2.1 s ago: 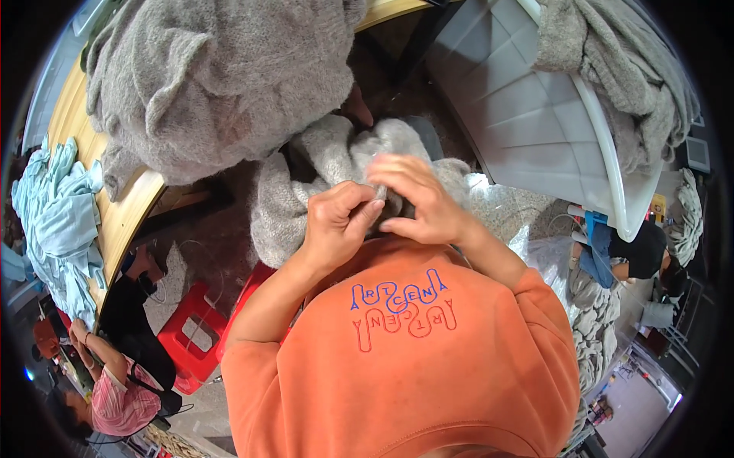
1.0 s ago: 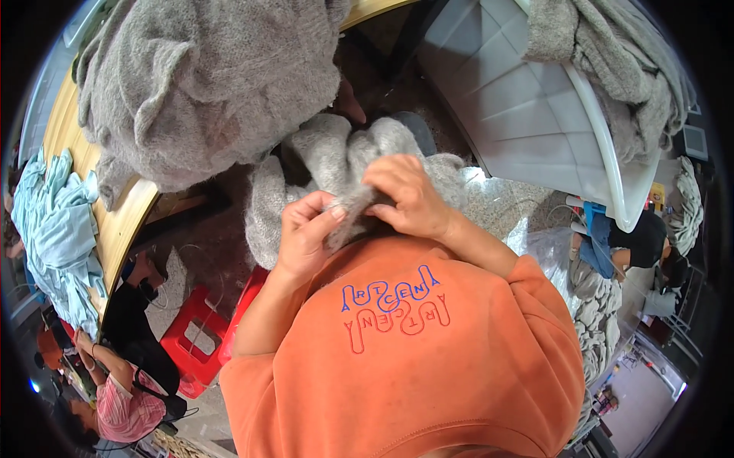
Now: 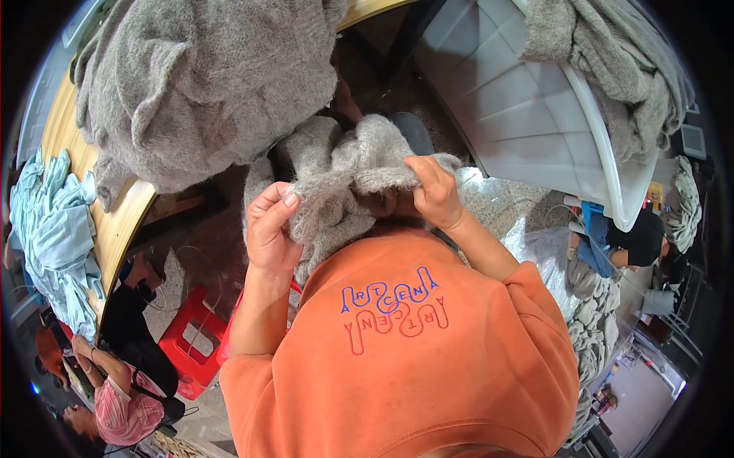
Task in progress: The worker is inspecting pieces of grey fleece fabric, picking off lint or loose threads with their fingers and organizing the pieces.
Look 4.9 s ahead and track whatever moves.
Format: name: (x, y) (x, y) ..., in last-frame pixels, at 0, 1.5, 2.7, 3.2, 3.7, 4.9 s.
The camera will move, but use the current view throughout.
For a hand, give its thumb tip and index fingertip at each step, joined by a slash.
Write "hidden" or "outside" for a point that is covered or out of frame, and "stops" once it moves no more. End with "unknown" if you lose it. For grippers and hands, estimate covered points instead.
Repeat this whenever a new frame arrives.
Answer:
grey fuzzy knit sweater: (344, 183) (333, 177) (382, 167) (604, 112) (619, 149) (605, 145)
grey fuzzy knit sweater: (210, 86) (210, 86) (210, 86) (210, 86) (210, 86) (191, 31)
left hand: (294, 198)/(298, 194) (339, 213)/(335, 212) (343, 198)/(349, 175) (668, 97)/(670, 82) (610, 178)/(613, 169) (134, 54)/(111, 41)
right hand: (419, 180)/(408, 159) (364, 213)/(348, 204) (362, 209)/(358, 190) (572, 262)/(601, 238) (589, 225)/(617, 236) (502, 141)/(505, 122)

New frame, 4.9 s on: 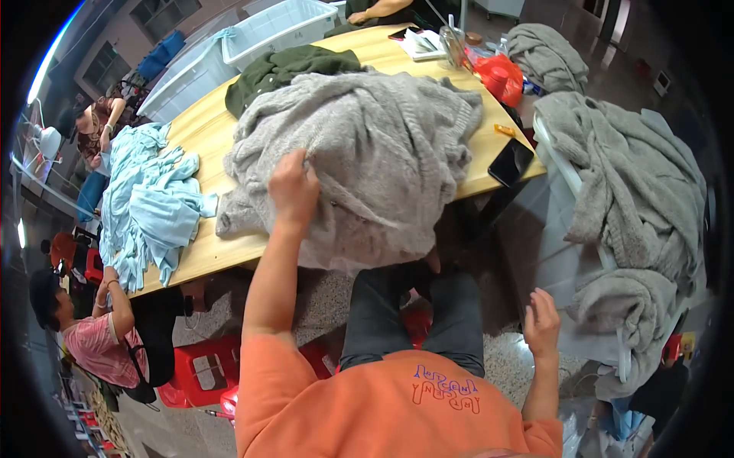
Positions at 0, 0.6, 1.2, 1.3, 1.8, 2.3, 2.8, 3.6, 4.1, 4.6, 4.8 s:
grey fuzzy knit sweater: (356, 166) (392, 199) (419, 218) (395, 209) (437, 312) (442, 324) (428, 324) (424, 321) (441, 318) stops
left hand: (320, 162)/(310, 142) (375, 245)/(385, 236) (265, 15)/(261, 10) outside (394, 127)/(440, 101) (414, 328)/(406, 322) (418, 341)/(424, 337) (384, 306)/(386, 297) (417, 325)/(422, 315) (420, 328)/(423, 323) (413, 329)/(418, 325)
right hand: (535, 310)/(540, 295) (450, 288)/(442, 273) (555, 339)/(551, 333) (572, 335)/(568, 326) (603, 382)/(606, 361) (450, 351)/(482, 327) (445, 350)/(439, 343) (480, 342)/(474, 334) (436, 342)/(432, 335) (433, 338)/(432, 333) (429, 337)/(429, 332)

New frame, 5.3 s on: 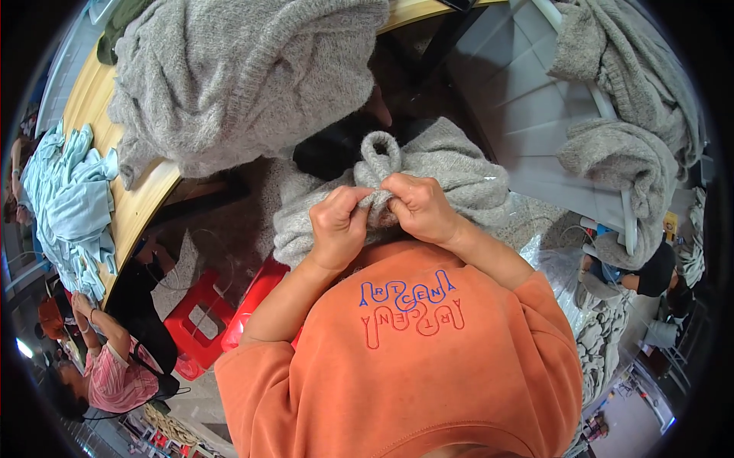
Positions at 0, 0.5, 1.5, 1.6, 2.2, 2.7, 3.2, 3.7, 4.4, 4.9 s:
left hand: (359, 203)/(370, 192) (371, 193)/(373, 184) (369, 193)/(371, 198) (363, 189)/(366, 194) (351, 178)/(354, 183) (388, 196)/(388, 205) (386, 203)/(388, 202) (376, 209)/(376, 203) (371, 207)/(375, 202) (366, 192)/(370, 187)
right hand: (395, 198)/(384, 189) (396, 185)/(394, 180) (398, 193)/(404, 190) (413, 189)/(417, 183) (444, 206)/(442, 197) (406, 223)/(400, 211) (404, 216)/(403, 207) (395, 208)/(390, 202) (395, 207)/(391, 203) (408, 188)/(406, 182)

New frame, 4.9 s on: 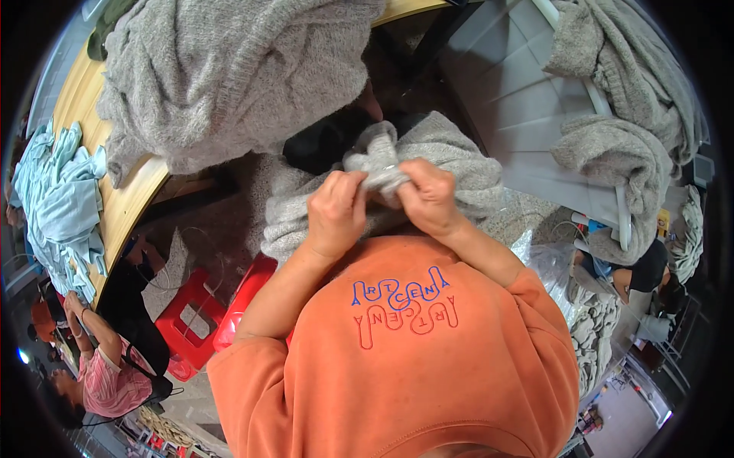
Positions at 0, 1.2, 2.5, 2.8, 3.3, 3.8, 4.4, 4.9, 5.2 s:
grey fuzzy knit sweater: (390, 177) (412, 178) (393, 179) (393, 178) (384, 176) (399, 165) (414, 168) (406, 172) (413, 174)
left hand: (359, 187)/(363, 181) (366, 179)/(365, 189) (368, 205)/(371, 200) (367, 204)/(368, 200) (362, 187)/(363, 189) (354, 189)/(354, 190) (362, 192)/(359, 191) (348, 193)/(348, 200) (353, 198)/(351, 201)
right hand: (402, 183)/(399, 176) (420, 227)/(411, 219) (389, 209)/(379, 200) (393, 208)/(390, 202) (391, 194)/(395, 196) (373, 187)/(379, 187) (369, 206)/(374, 203) (441, 190)/(434, 178) (454, 200)/(445, 184)

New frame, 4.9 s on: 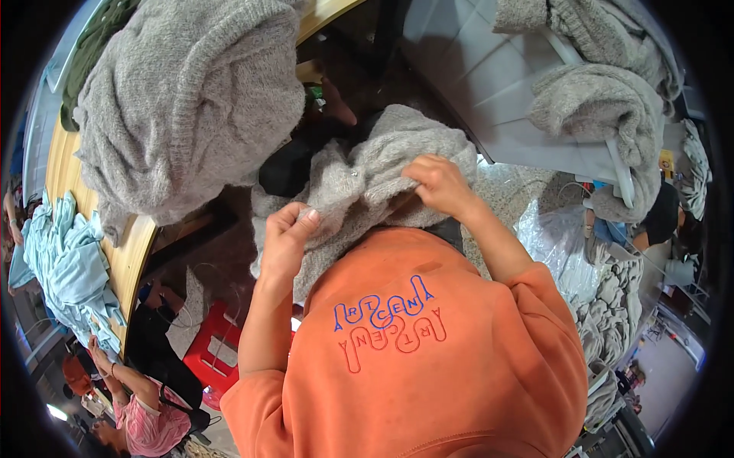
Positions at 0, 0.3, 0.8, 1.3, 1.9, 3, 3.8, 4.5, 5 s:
grey fuzzy knit sweater: (373, 177) (371, 182) (366, 174) (362, 173) (363, 180) (347, 191) (364, 170) (654, 150) (616, 122)
left hand: (316, 213)/(320, 218) (315, 219)/(316, 222) (339, 220)/(337, 219) (330, 221)/(330, 212) (326, 228)/(323, 228) (331, 230)/(329, 235) (302, 216)/(298, 195) (601, 197)/(628, 179) (385, 134)/(374, 113)
right hand: (416, 186)/(406, 176) (421, 197)/(403, 185) (356, 231)/(351, 224) (353, 214)/(335, 207) (362, 228)/(340, 220) (361, 233)/(348, 230) (403, 158)/(405, 151) (625, 162)/(635, 156) (619, 154)/(632, 153)

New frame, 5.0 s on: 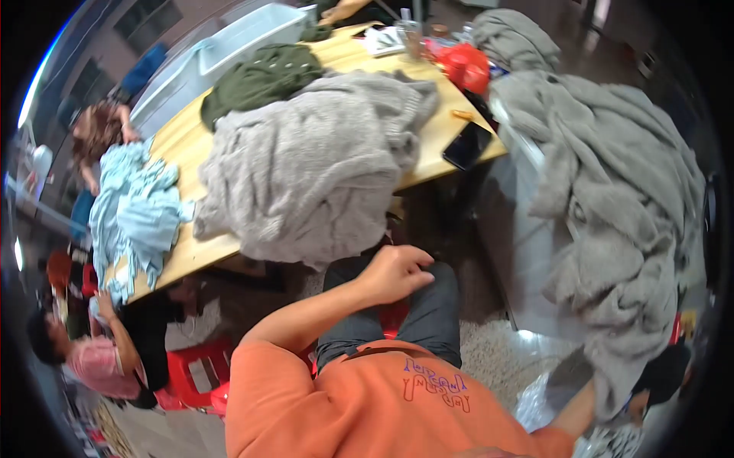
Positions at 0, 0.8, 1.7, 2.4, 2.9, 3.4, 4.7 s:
grey fuzzy knit sweater: (310, 177) (245, 195) (259, 353) (291, 397) (360, 312) (373, 311) (408, 302)
left hand: (424, 275)/(424, 259) (254, 274)/(247, 253) outside (191, 393)/(186, 356) (368, 308)/(369, 315) (367, 339)/(345, 316) (349, 302)/(352, 276)
right hand: (623, 322)/(636, 320) (404, 238)/(426, 194) (361, 319)/(353, 307) (612, 388)/(589, 402) (389, 326)/(382, 322) (408, 293)/(403, 288) (426, 305)/(426, 301)

